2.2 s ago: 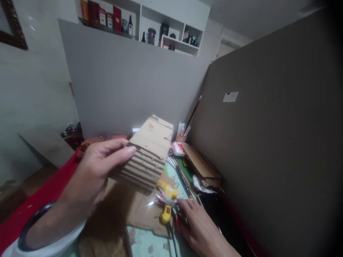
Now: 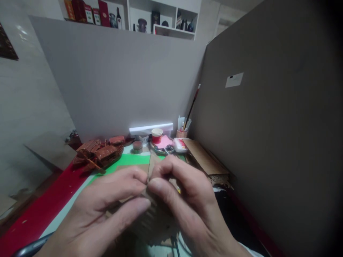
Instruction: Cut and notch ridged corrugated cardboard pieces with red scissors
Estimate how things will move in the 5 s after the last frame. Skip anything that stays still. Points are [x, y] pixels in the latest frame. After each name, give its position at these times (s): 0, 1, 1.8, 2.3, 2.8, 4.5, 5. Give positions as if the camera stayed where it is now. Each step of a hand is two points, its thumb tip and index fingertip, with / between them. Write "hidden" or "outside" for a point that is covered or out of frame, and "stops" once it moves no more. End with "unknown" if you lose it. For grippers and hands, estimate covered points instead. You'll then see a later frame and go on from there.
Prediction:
ridged corrugated cardboard strip: [154, 178] [157, 165] [160, 174] [159, 180] [158, 185] [178, 196] [155, 224]
left hand: [150, 196]/[163, 204] [148, 200]/[161, 197] [143, 199]/[155, 202] unknown
right hand: [152, 177]/[159, 195] [153, 180]/[158, 190] [170, 167]/[166, 178] [197, 140]/[198, 147] [195, 178]/[186, 182] [192, 195]/[195, 199] [182, 225]/[190, 247]

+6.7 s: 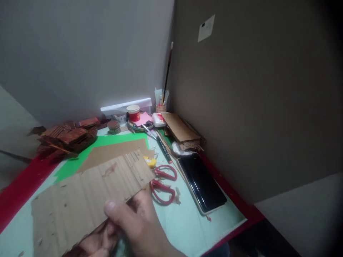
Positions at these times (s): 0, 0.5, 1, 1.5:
ridged corrugated cardboard strip: [91, 200] [87, 194] [84, 195] [69, 177]
red-handled scissors: [160, 182] [160, 182] [160, 182] [158, 174]
right hand: [102, 202]/[109, 197] [98, 210]/[112, 204] [111, 191]/[116, 204] [160, 189]/[152, 179]

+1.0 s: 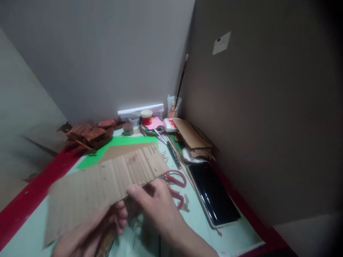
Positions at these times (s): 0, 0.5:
ridged corrugated cardboard strip: [106, 187] [94, 170]
red-handled scissors: [173, 184] [168, 178]
left hand: [113, 196]/[117, 200] [104, 178]/[108, 180]
right hand: [129, 187]/[133, 200] [169, 193]/[162, 182]

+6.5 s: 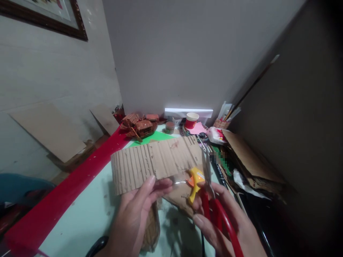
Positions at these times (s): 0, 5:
left hand: [158, 173]/[163, 178] [159, 178]/[157, 172]

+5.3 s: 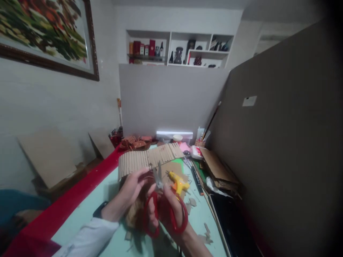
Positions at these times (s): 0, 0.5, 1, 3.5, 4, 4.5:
ridged corrugated cardboard strip: [150, 158] [154, 134] [155, 134] [164, 138] [163, 136] [162, 134]
red-handled scissors: [162, 198] [171, 160] [176, 157] [187, 147] [193, 147] [197, 145]
left hand: [150, 163]/[153, 163] [160, 139]/[161, 139] [162, 137]/[165, 137] [163, 141]/[164, 139] unknown
right hand: [165, 181]/[149, 196] [166, 151]/[159, 151] [181, 143]/[175, 163] [174, 148]/[179, 140] [182, 138]/[187, 138] [184, 141]/[189, 135]

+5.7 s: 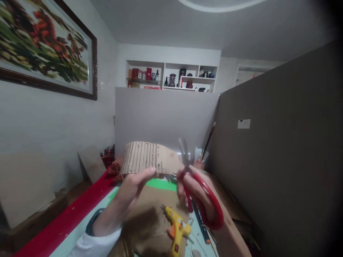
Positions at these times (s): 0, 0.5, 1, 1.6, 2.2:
ridged corrugated cardboard strip: [154, 158] [144, 152] [147, 154] hidden hidden
red-handled scissors: [193, 182] [171, 195] [168, 193] [185, 187] [201, 182]
left hand: [156, 167]/[158, 169] [148, 158]/[147, 161] [150, 160]/[150, 162] unknown
right hand: [185, 171]/[184, 176] [171, 184]/[156, 206] [174, 177]/[149, 193] unknown

